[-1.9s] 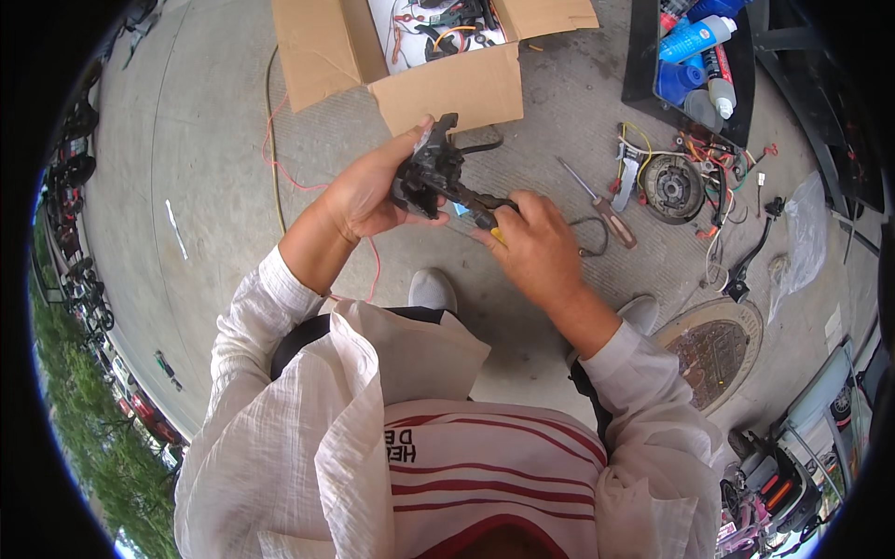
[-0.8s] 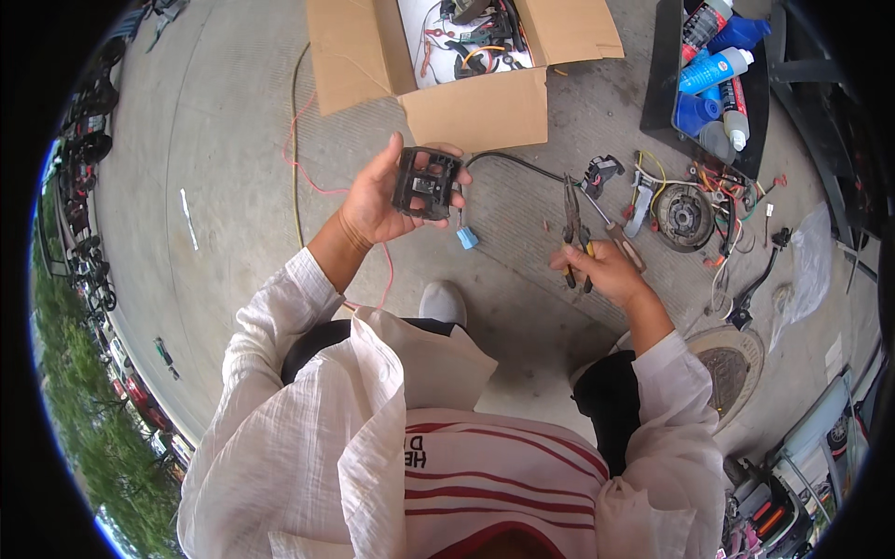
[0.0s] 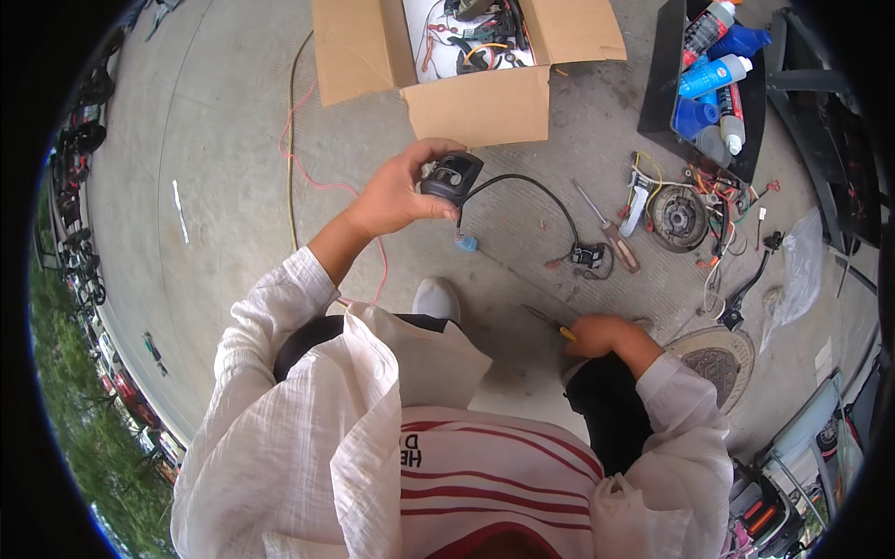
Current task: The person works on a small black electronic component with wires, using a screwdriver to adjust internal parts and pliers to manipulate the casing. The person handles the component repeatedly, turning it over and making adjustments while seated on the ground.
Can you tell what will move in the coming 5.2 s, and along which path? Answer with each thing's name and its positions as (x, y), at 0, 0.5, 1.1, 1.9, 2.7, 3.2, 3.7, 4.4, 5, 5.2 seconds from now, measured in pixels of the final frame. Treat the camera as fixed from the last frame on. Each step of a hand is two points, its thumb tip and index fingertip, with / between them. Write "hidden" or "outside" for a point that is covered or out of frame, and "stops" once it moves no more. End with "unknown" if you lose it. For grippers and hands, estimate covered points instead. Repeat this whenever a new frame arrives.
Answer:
black plastic switch housing: (450, 176) (481, 218) (396, 170) (372, 167) stops
black switch module with cable and blue connector: (587, 256) (587, 256) (587, 256) (535, 264) (508, 229) (522, 223) (516, 215) (513, 229) (506, 227) (501, 234)
left hand: (455, 221)/(457, 150) (477, 258)/(502, 169) (399, 190)/(395, 150) (463, 215)/(482, 191) (482, 230)/(483, 250) (493, 245)/(493, 248) (491, 231)/(487, 231) (490, 219)/(490, 231) (482, 195)/(515, 197) (482, 191)/(510, 200)
right hand: (564, 349)/(581, 346) (497, 219)/(482, 217) (542, 226)/(538, 228) (540, 288)/(531, 256) (524, 237)/(513, 194) (531, 229)/(516, 209) (521, 230)/(515, 187) (527, 218)/(505, 234) (521, 209)/(492, 228) (527, 241)/(509, 264)

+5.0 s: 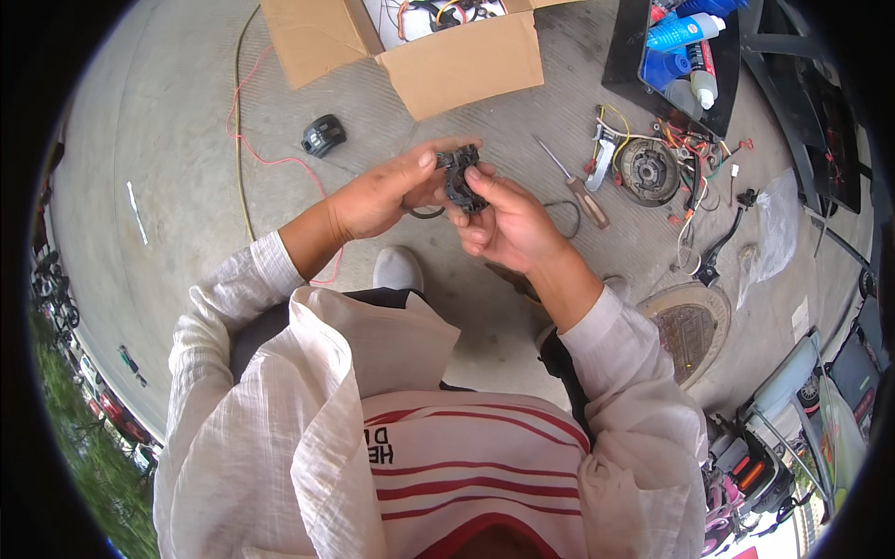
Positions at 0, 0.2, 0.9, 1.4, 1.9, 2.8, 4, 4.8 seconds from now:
yellow-handled needle-nose pliers: (520, 282) (520, 282) (516, 241) (491, 194) (474, 203) (477, 213) (446, 179) (445, 187)
black switch module with cable and blue connector: (461, 177) (456, 186) (426, 174) (384, 191) (380, 204) (385, 216) (368, 163) (361, 163)
left hand: (435, 149)/(473, 151) (436, 146)/(468, 155) (401, 139)/(443, 137) (384, 123)/(414, 173) (405, 149)/(411, 198) (411, 154)/(419, 210) (357, 127)/(382, 137) (349, 128)/(371, 140)
right hand: (479, 163)/(448, 185) (488, 198)/(470, 225) (532, 262)/(535, 243) (515, 229)/(505, 208) (514, 223)/(506, 204) (512, 228)/(511, 211) (466, 216)/(476, 180) (466, 228)/(483, 205)

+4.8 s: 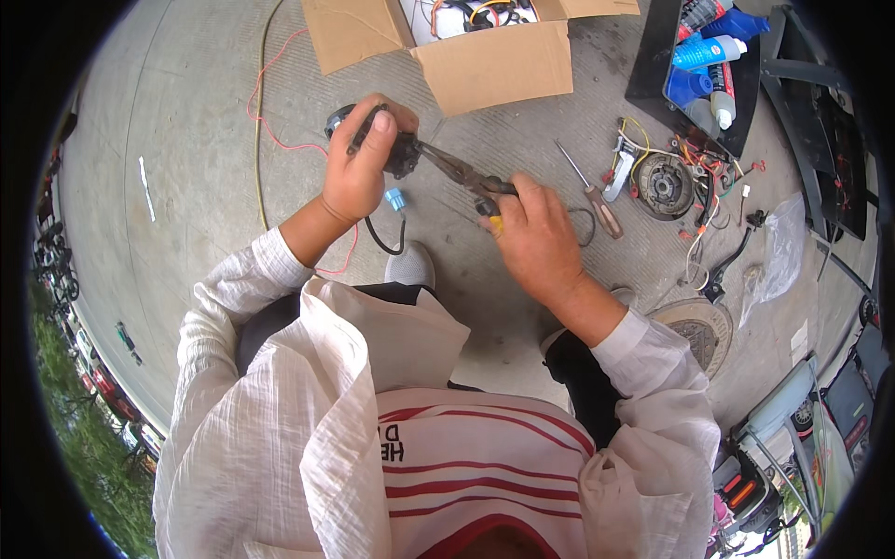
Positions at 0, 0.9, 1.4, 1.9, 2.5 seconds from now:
yellow-handled needle-nose pliers: (475, 183) (454, 214) (494, 200) (483, 191) (479, 207)
black switch module with cable and blue connector: (399, 151) (398, 166) (382, 140) (392, 154) (400, 169)
left hand: (387, 115)/(405, 130) (401, 122)/(412, 150) (363, 86)/(401, 139) (391, 98)/(408, 162) (416, 113)/(412, 178)
right hand: (488, 227)/(507, 205) (451, 240)/(455, 226) (502, 225)/(508, 212) (514, 212)/(513, 192) (509, 230)/(520, 215)

